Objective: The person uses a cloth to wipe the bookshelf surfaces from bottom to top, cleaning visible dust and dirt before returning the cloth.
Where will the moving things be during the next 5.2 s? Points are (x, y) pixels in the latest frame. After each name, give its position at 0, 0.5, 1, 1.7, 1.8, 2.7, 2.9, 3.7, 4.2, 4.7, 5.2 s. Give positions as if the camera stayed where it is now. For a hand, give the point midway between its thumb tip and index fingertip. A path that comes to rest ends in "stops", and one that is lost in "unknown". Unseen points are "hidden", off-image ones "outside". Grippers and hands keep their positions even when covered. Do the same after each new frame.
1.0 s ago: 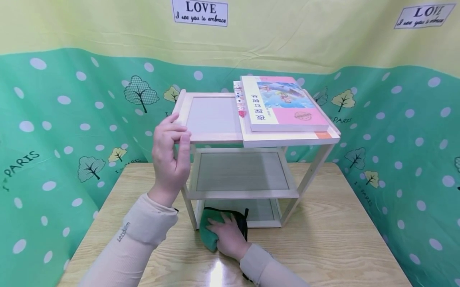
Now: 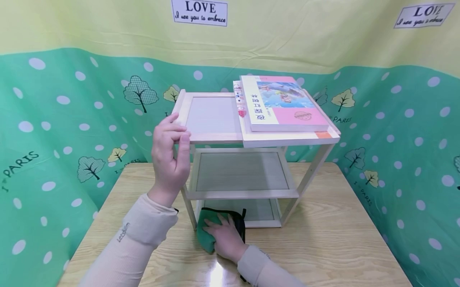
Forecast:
green cloth with black trim: (218, 225) (220, 226) (223, 227) (232, 226) (233, 226) (240, 226) (242, 226) (250, 225) (253, 224) stops
right hand: (206, 237) (213, 237) (218, 238) (228, 236) (229, 236) (237, 237) (239, 236) (249, 233) (253, 231) (254, 231) (257, 231)

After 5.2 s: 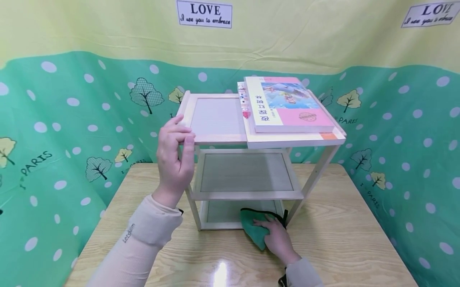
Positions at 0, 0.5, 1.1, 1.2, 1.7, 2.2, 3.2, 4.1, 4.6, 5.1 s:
green cloth with black trim: (260, 225) (260, 224) (261, 225) (261, 225) (260, 225) (259, 226) (256, 225) (241, 226) (237, 226) (233, 225)
right hand: (261, 232) (261, 232) (262, 233) (262, 232) (260, 235) (257, 236) (252, 234) (234, 234) (230, 235) (226, 235)

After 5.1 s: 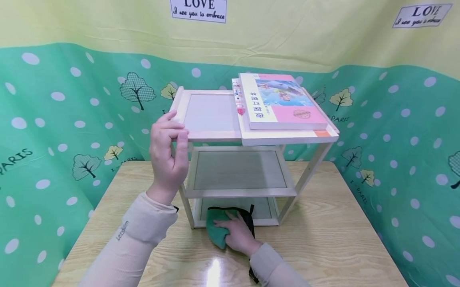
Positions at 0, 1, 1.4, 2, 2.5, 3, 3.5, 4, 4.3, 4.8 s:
green cloth with black trim: (226, 223) (221, 224) (223, 224) (225, 224) (230, 224) (236, 223) (244, 221) (250, 219) stops
right hand: (219, 233) (214, 235) (217, 233) (222, 233) (228, 233) (236, 231) (244, 229) (250, 227) (250, 226) (253, 223)

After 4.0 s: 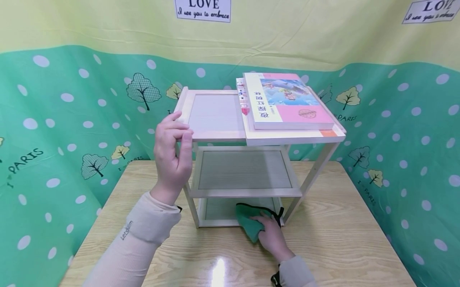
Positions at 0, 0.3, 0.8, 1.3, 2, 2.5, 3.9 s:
right hand: (255, 227) (255, 226) (258, 223) (262, 219) (264, 217) (262, 226) (264, 225)

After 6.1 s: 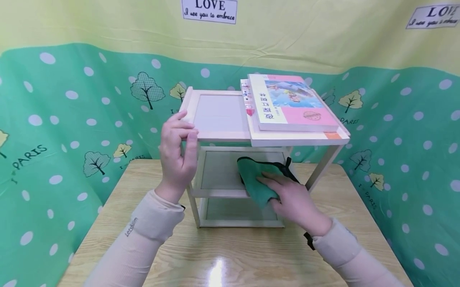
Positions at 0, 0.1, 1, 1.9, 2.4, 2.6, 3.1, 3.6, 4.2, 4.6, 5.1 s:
green cloth with black trim: (264, 180) (265, 180) (257, 183) (247, 182) (244, 183) (242, 182) (236, 182) (232, 181) (228, 179) (225, 175) (225, 172)
right hand: (265, 188) (264, 188) (246, 197) (234, 197) (231, 196) (230, 196) (222, 197) (214, 197) (209, 190) (205, 187) (206, 182)

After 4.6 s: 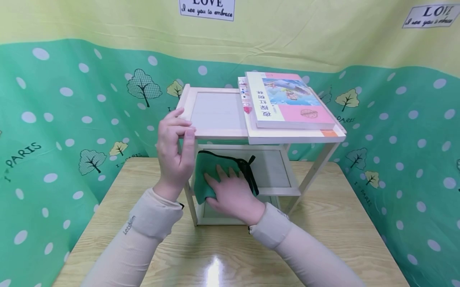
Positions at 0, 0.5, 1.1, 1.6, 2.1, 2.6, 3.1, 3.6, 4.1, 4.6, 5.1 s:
green cloth with black trim: (223, 173) (222, 170) (225, 168) (241, 167) (258, 164) (265, 165) (264, 166) (264, 171) (267, 169) (269, 165) (270, 163)
right hand: (203, 185) (203, 181) (206, 179) (225, 176) (242, 172) (250, 171) (256, 173) (259, 181) (257, 179) (258, 170) (258, 165)

